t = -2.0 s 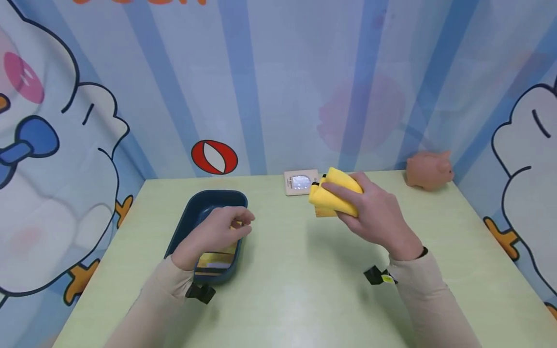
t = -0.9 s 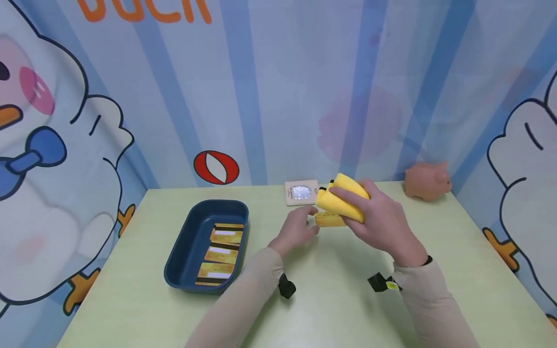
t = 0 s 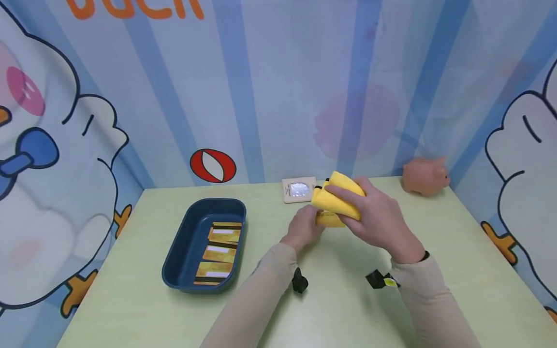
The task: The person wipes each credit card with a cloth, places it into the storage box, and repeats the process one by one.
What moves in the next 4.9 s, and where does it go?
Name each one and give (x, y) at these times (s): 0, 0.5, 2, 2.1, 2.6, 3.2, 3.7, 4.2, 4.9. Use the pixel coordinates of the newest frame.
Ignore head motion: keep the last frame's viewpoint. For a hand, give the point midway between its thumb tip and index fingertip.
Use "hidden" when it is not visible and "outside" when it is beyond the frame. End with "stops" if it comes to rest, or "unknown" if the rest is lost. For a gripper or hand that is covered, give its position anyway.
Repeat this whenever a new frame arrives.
folded yellow cloth: (339, 197) (339, 197) (336, 199) (335, 199) (322, 207) (313, 214) (314, 211) (320, 207) (332, 202)
gold credit card: (330, 219) (330, 221) (323, 225) (321, 222) (308, 220) hidden hidden (295, 203) (288, 204)
left hand: (319, 217) (318, 216) (316, 219) (313, 216) (304, 210) (302, 209) (305, 205) (294, 199) (285, 195)
right hand: (330, 200) (330, 199) (326, 202) (326, 202) (314, 208) (302, 221) (305, 215) (311, 211) (323, 205)

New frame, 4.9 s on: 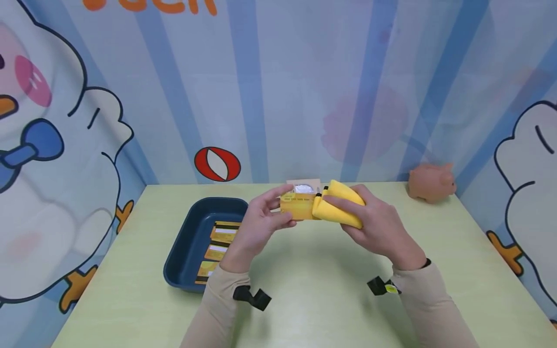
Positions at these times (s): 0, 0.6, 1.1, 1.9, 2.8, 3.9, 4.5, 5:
folded yellow cloth: (339, 205) (342, 200) (341, 201) (341, 200) (330, 208) (318, 215) (333, 213) (335, 215)
gold credit card: (298, 206) (304, 209) (305, 210) (305, 208) (307, 212) hidden (302, 212) (296, 215)
left hand: (291, 197) (294, 202) (297, 205) (300, 207) (305, 207) (307, 208) (298, 203) (292, 206)
right hand: (329, 208) (334, 203) (333, 203) (332, 203) (320, 211) (309, 219) (322, 217) (323, 218)

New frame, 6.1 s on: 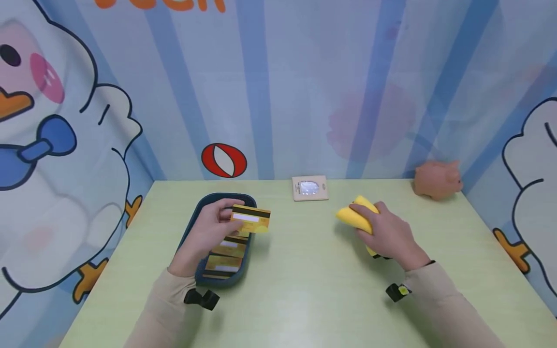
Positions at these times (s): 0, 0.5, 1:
folded yellow cloth: (360, 218) (376, 214) (388, 217)
gold credit card: (251, 218) (224, 243) (225, 261)
left hand: (245, 209) (222, 228) (221, 245)
right hand: (348, 214) (363, 210) (371, 212)

